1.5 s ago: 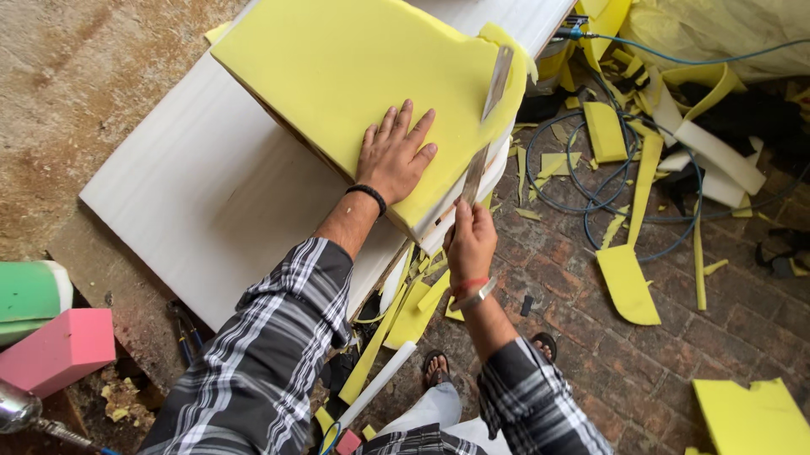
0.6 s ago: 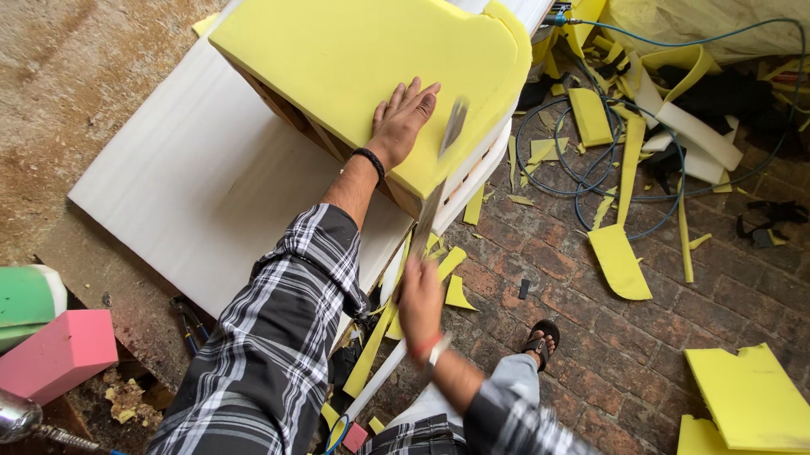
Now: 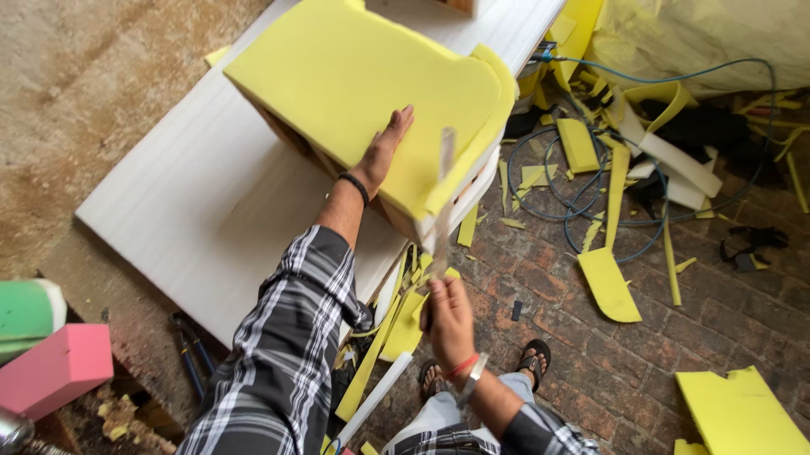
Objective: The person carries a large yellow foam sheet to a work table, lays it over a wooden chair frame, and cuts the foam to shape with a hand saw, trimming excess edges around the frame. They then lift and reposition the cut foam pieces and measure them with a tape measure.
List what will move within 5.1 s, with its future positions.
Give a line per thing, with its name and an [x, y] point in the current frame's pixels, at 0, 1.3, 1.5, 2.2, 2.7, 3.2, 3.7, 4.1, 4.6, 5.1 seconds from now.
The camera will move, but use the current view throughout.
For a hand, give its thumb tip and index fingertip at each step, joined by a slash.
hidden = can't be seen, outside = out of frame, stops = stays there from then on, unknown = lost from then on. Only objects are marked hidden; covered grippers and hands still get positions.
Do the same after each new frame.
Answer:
steel ruler blade: [444, 209] [530, 149] [536, 133] [510, 86] [597, 75] [498, 55] [340, 130] outside [531, 21] [512, 40]
wooden chair frame covered in yellow foam: [373, 101] [357, 103] [355, 110] [324, 110] [326, 112] [319, 124] [320, 129] [356, 118] [394, 77] [404, 76]
curved yellow foam offcut strip: hidden [428, 56] [428, 56] [464, 79] [545, 94] [529, 125] [517, 146] stops
left hand: [397, 106]/[412, 102] [475, 169]/[443, 114] [474, 177]/[444, 122] [426, 147]/[374, 129] [430, 126]/[375, 105] [376, 147]/[326, 137] [310, 190]/[309, 201] [471, 122]/[466, 136] [480, 63]/[480, 60] [456, 64]/[439, 38]
right hand: [438, 289]/[428, 291] [546, 182]/[545, 184] [554, 172]/[552, 169] [515, 119]/[510, 120] [569, 99]/[565, 105] [516, 113]/[511, 116] [413, 159]/[407, 162] [485, 29]/[480, 30] [538, 86]/[535, 92] [508, 98]/[502, 105]

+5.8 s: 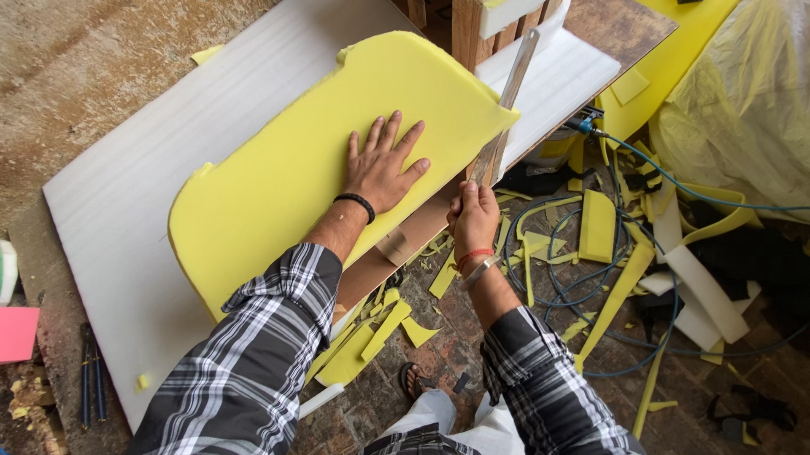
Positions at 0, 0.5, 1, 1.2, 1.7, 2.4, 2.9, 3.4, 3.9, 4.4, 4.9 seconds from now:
steel ruler blade: [505, 107] [478, 147] [418, 224] [438, 170] [408, 195] [366, 268] [347, 277] [306, 324] [310, 351] [420, 422] [553, 426]
long thin yellow foam strip: hidden hidden hidden hidden hidden hidden hidden hidden [477, 177] [481, 239] [496, 331]
left hand: [425, 163]/[419, 122] [433, 162]/[427, 122] [362, 223]/[365, 180] [348, 241]/[351, 196] [306, 263]/[302, 219] [334, 262]/[328, 217] [344, 259]/[341, 213] [320, 254]/[343, 215] [331, 318]/[323, 235] [345, 365]/[352, 344] [434, 394]/[437, 369]
right hand: [463, 204]/[452, 212] [434, 230]/[425, 238] [392, 270]/[384, 278] [396, 258]/[387, 267] [365, 283]/[356, 290] [328, 333]/[318, 340] [302, 355]/[293, 360] [272, 384]/[263, 390] [292, 411]/[284, 416] outside outside

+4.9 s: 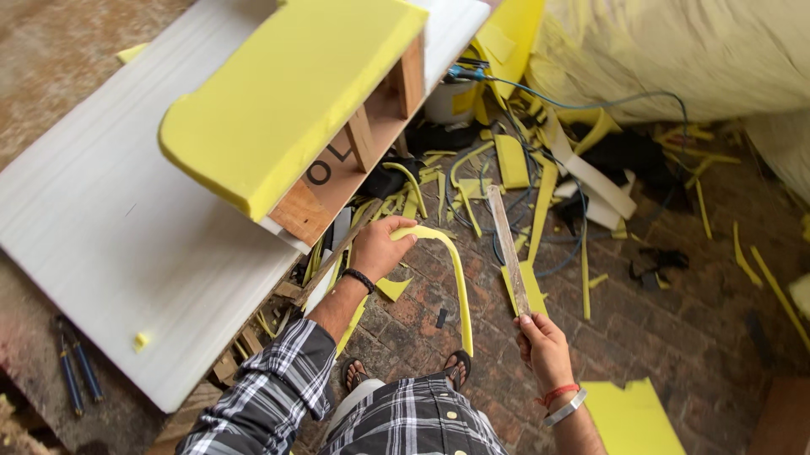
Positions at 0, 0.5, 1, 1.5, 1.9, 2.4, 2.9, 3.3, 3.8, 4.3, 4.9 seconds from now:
steel ruler blade: [509, 250] [466, 207] [482, 138] [443, 68] [387, 18] [242, 63] [162, 193] [153, 213] [86, 226] [75, 245] [45, 298]
wooden chair frame covered in yellow foam: [297, 101] [297, 101] [295, 104] [290, 130] [281, 138] [284, 117] [294, 136] stops
long thin yellow foam strip: [453, 259] [433, 261] [433, 261] [433, 261] [433, 261] [433, 261] hidden hidden hidden hidden hidden
left hand: [416, 236]/[413, 222] [378, 216]/[370, 194] [373, 109]/[363, 76] [383, 77]/[369, 48] [361, 83]/[336, 57] [273, 184]/[228, 185] [182, 353]/[155, 364] outside outside outside outside
right hand: [524, 319]/[516, 325] [491, 265]/[483, 272] [500, 195]/[491, 204] [473, 116]/[465, 128] [434, 63]/[429, 75] [320, 97]/[314, 108] [263, 222]/[255, 222] [235, 243]/[241, 244] [161, 262]/[162, 259] [135, 290]/[141, 287] [99, 338]/[108, 336]

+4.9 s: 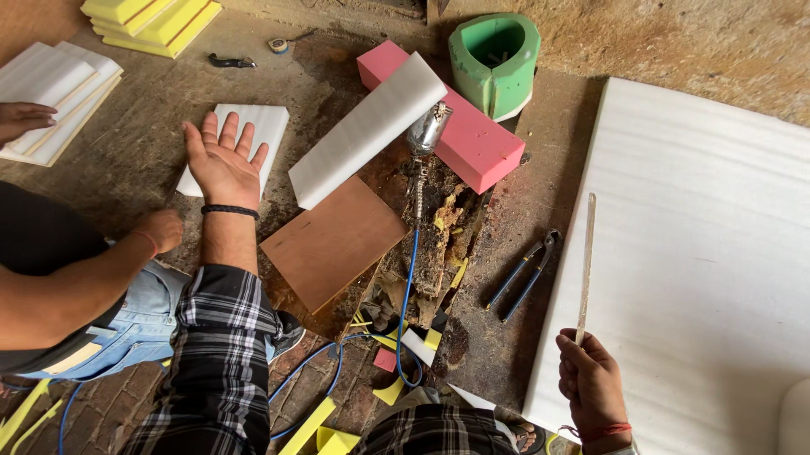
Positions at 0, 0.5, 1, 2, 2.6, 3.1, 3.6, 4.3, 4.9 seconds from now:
steel ruler blade: [586, 265] [587, 247] [615, 263] [566, 253] [553, 248] [555, 257] [559, 255] [601, 301] outside
rectangular beveled yellow foam pad: [127, 8] [127, 8] [127, 8] [127, 8] [127, 8] [127, 8] [263, 189] [318, 189] outside
square beveled yellow foam pad: hidden hidden hidden hidden hidden [197, 85] [297, 236] outside outside
left hand: [182, 125]/[213, 110] [399, 205]/[424, 199] [398, 222]/[423, 212] [270, 217]/[304, 194] [263, 216]/[297, 191] [267, 213]/[296, 195] [266, 196]/[279, 210] [349, 238]/[335, 235] outside
right hand: [563, 337]/[561, 336] [549, 320]/[546, 315] [567, 316]/[567, 334] [531, 308]/[520, 324] [522, 305]/[511, 320] [525, 312]/[513, 327] [527, 311]/[515, 326] [557, 351]/[542, 364] outside

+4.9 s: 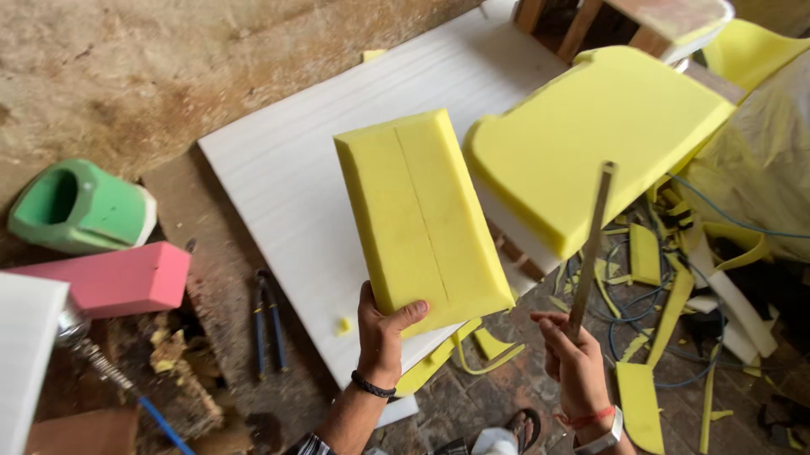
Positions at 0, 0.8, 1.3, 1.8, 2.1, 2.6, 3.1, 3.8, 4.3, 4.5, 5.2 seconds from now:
steel ruler blade: [592, 246] [746, 152] [592, 132] [555, 155] [551, 160] [554, 156] [560, 153] [568, 157] [578, 153] [593, 109] [578, 101]
rectangular beveled yellow foam pad: [421, 221] [634, 102] [632, 83] [598, 97] [591, 103] [597, 101] [600, 96] [614, 94] [620, 91] [609, 96] [580, 124]
left hand: [424, 300]/[402, 284] [610, 161]/[567, 162] [606, 198]/[533, 171] [565, 211]/[519, 156] [560, 215]/[516, 163] [562, 212]/[520, 160] [566, 213]/[522, 163] [584, 212]/[532, 163] [588, 216]/[534, 164] [564, 182]/[514, 151] [504, 80]/[482, 107]
right hand: [548, 322]/[535, 317] [712, 226]/[707, 210] [647, 162]/[621, 120] [608, 180]/[589, 126] [607, 179]/[586, 129] [610, 175]/[590, 126] [615, 174]/[592, 127] [625, 178]/[600, 128] [633, 173]/[606, 126] [622, 155]/[603, 129] [606, 167]/[591, 147]

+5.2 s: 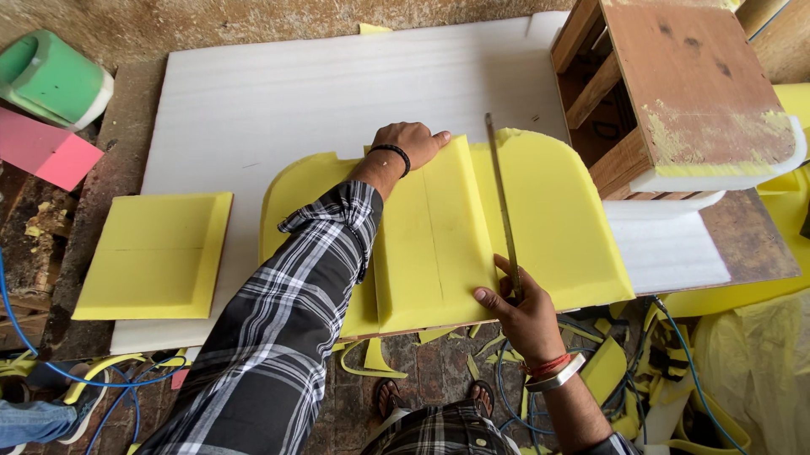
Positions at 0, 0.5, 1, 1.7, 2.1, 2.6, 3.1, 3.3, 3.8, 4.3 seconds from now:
steel ruler blade: [502, 202] [513, 195] [508, 189] [516, 163] [393, 140] [292, 203] [252, 206] [212, 197] [55, 180] [50, 175]
rectangular beveled yellow foam pad: [433, 236] [427, 233] [418, 226] [402, 210] [402, 210] [402, 210] hidden hidden hidden hidden
left hand: [447, 135]/[422, 151] [451, 161]/[433, 129] [409, 249]/[383, 205] [408, 251]/[382, 205] [365, 259]/[338, 229] [104, 316]/[85, 297] [63, 288]/[65, 273] [41, 280]/[37, 269] outside outside
right hand: [478, 294]/[496, 260] [477, 288]/[494, 257] [475, 279]/[495, 250] [513, 250]/[504, 234] [428, 238]/[411, 217] [323, 299]/[314, 271] [264, 276]/[267, 265] [225, 259]/[231, 252] [80, 229]/[90, 226] [63, 210]/[75, 204]

